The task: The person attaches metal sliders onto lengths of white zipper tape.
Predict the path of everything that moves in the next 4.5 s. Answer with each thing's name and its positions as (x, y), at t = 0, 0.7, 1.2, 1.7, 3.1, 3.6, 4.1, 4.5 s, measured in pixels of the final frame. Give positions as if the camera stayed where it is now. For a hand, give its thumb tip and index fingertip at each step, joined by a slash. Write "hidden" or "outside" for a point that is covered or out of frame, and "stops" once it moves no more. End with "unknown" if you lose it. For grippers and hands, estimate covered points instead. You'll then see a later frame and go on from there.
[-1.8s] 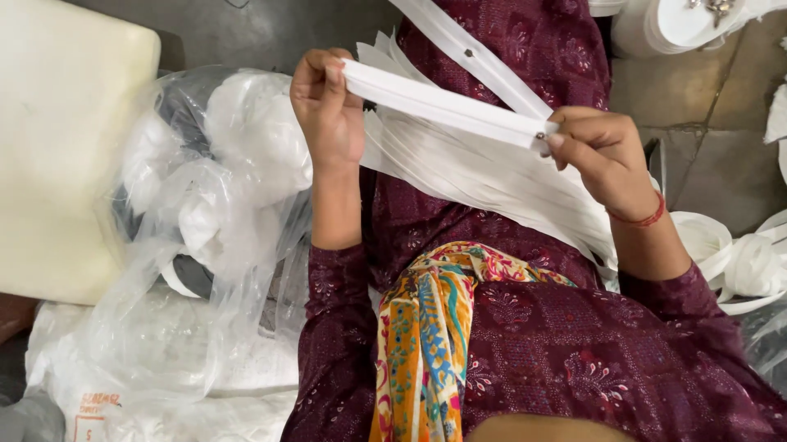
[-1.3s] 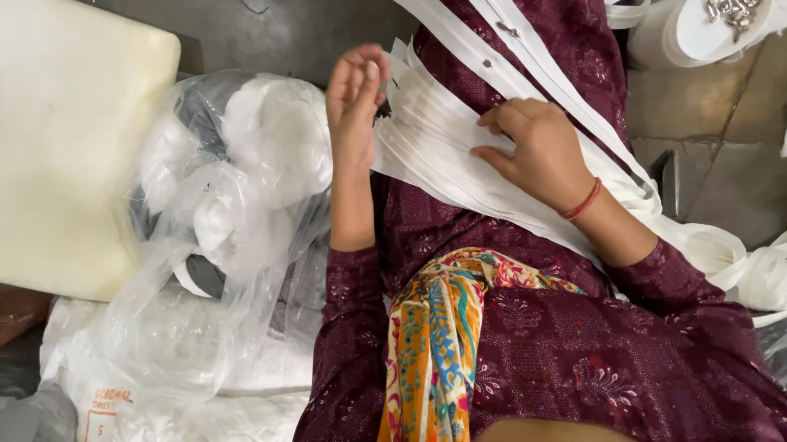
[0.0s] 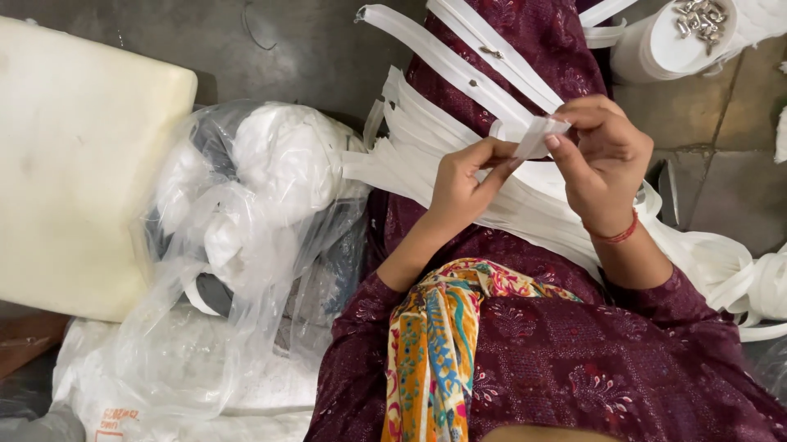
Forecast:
white zipper tape: (523, 133) (507, 116) (512, 126) (513, 129) (512, 137) (513, 124) stops
left hand: (516, 161)/(517, 151) (505, 143)/(508, 141) (519, 163)/(516, 155) (517, 165)/(511, 163) (528, 166)/(527, 151) (530, 171)/(522, 167) (527, 166)/(525, 157) (527, 164)/(523, 158)
right hand: (548, 137)/(559, 125) (521, 156)/(528, 158) (651, 50)/(663, 46) (675, 71)/(683, 53) (535, 169)/(529, 156) (538, 148)/(540, 137) (544, 154)/(546, 140) (540, 156)/(539, 149)

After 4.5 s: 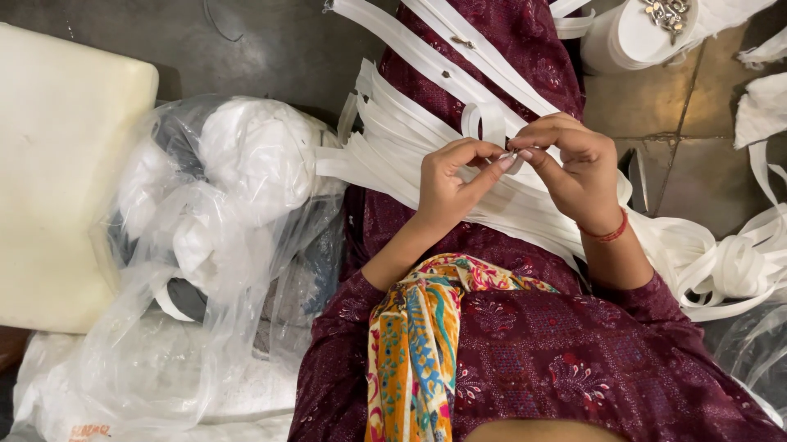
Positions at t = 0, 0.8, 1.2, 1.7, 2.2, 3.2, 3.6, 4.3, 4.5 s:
metal zipper slider: (513, 151) (511, 145) (509, 150) (490, 152) (488, 151) (496, 157) stops
left hand: (507, 161)/(503, 156) (507, 159)/(501, 139) (509, 163)/(507, 152) (496, 158)/(493, 148) stops
right hand: (520, 153)/(518, 146) (515, 152)/(516, 136) (509, 152)/(512, 137) (507, 167)/(517, 145) (520, 157)/(522, 153) (509, 159)/(521, 157) stops

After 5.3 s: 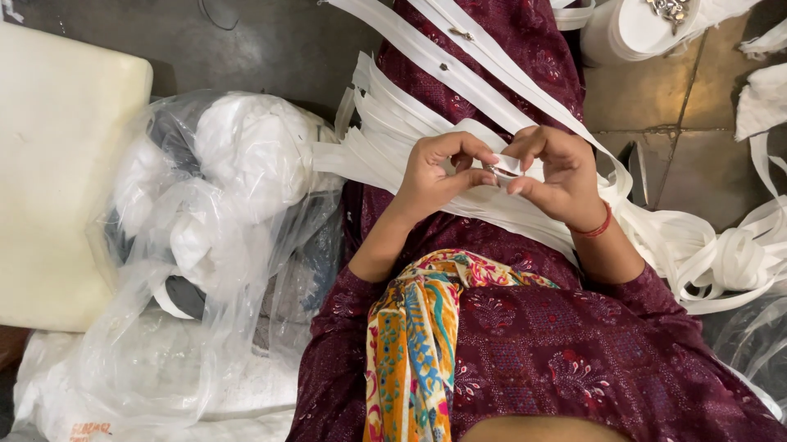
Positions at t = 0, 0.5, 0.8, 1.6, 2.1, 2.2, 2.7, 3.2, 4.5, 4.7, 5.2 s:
white zipper tape: (489, 142) (493, 173) (443, 119) (512, 75) stops
white zipper tape: hidden hidden hidden (456, 150) (451, 108) (466, 109) (494, 112) (499, 116) (490, 118) (498, 119) (501, 130)
metal zipper slider: (502, 172) (498, 172) (576, 147) (503, 72) stops
metal zipper slider: hidden hidden hidden hidden hidden hidden hidden hidden hidden (648, 45) (518, 144)
left hand: (495, 181)/(491, 165) (493, 178)/(488, 172) (310, 93)/(308, 91) (434, 152)/(446, 157) (403, 102)/(415, 88) (434, 111)/(447, 100) (491, 142)/(497, 123) (502, 148)/(505, 129) (491, 154)/(491, 147) (493, 154)/(486, 145) (510, 174)/(508, 158)
right hand: (509, 176)/(527, 163) (505, 169)/(503, 193) (582, 146)/(580, 170) (466, 152)/(473, 144) (503, 148)/(509, 135) (509, 133)/(532, 125) (508, 134)/(522, 129) (514, 134)/(525, 132) (692, 57)/(693, 51) (659, 66)/(661, 54) (524, 153)/(528, 137)

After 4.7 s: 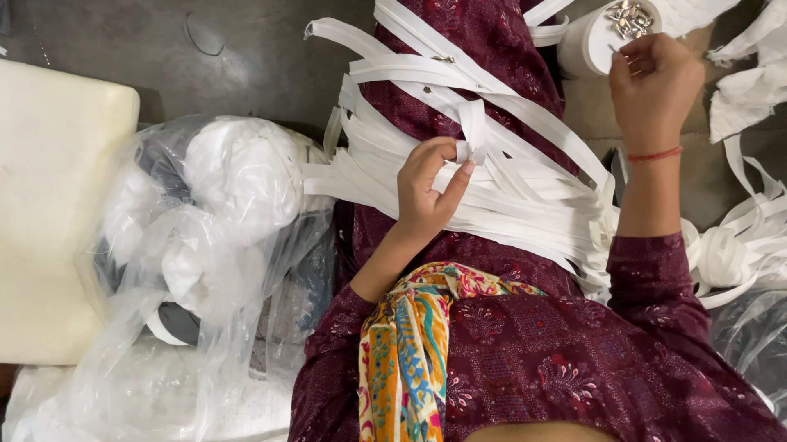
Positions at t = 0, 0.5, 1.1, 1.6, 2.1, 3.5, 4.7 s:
metal zipper slider: (614, 50) (494, 152) (492, 152) (496, 151) (494, 148) (490, 150) (464, 156)
left hand: (471, 162)/(464, 154) (487, 181)/(484, 166) (485, 176)/(484, 164) (480, 166)/(480, 155) (479, 165)/(470, 162) (478, 162)/(471, 154) (465, 161)/(465, 151)
right hand: (626, 70)/(627, 59) (500, 160)/(503, 145) (504, 153)/(497, 142) (494, 164)/(488, 149) (490, 155)/(494, 141) (492, 152)/(492, 145) (479, 167)/(485, 155)

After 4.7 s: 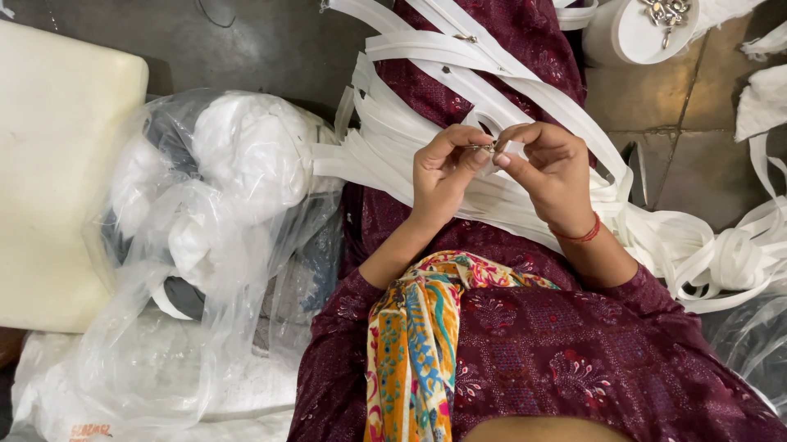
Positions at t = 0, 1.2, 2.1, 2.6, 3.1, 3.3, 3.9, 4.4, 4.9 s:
white zipper tape: (489, 125) (488, 123) (486, 124) (485, 124) (495, 132) (491, 136) (485, 164) (485, 65) (485, 83)
metal zipper slider: (484, 147) (491, 154) (488, 152) (483, 155) (495, 175) (490, 170) (511, 169) (460, 67) (460, 67)
left hand: (485, 153)/(487, 143) (492, 150)/(497, 137) (494, 156)/(492, 141) (494, 159)/(492, 145) (496, 182)/(502, 153) (489, 180)/(489, 163) (448, 151)/(441, 149) (275, 30)/(268, 10) (444, 175)/(457, 180)
right hand: (500, 159)/(506, 148) (502, 157)/(514, 155) (502, 157)/(510, 155) (500, 157)/(507, 154) (507, 165)/(523, 151) (505, 168)/(511, 168) (519, 172)/(516, 190) (491, 108)/(497, 73) (478, 154)/(485, 147)

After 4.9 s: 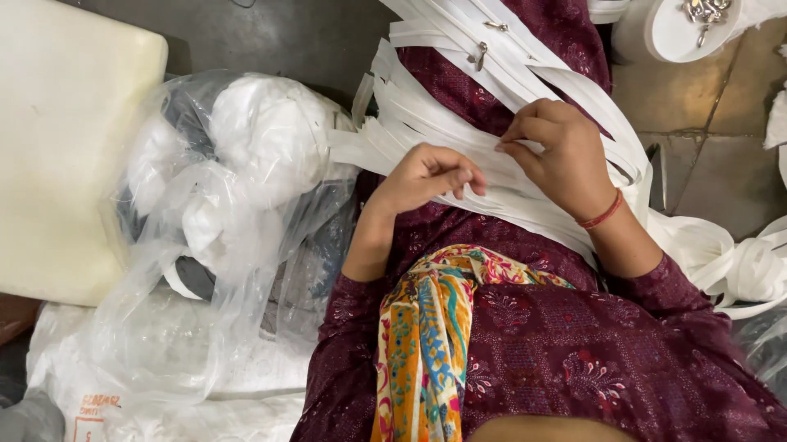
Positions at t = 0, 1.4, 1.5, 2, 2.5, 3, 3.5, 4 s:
white zipper tape: (494, 150) (525, 121) (525, 121) (501, 137) (515, 116) (524, 130) (530, 131) (534, 129)
left hand: (464, 169)/(477, 175) (511, 138)/(517, 130) (510, 140)/(515, 137) (450, 118)/(456, 105) (429, 116)/(436, 105) (512, 148)/(517, 138) (530, 166)/(535, 151) (533, 175)/(537, 163)
right hand: (501, 148)/(510, 141) (527, 144)/(540, 140) (530, 146)/(533, 145) (527, 152)/(527, 132) (714, 61)/(724, 49) (712, 58)/(715, 52) (564, 137)/(565, 132) (549, 147)/(554, 136)

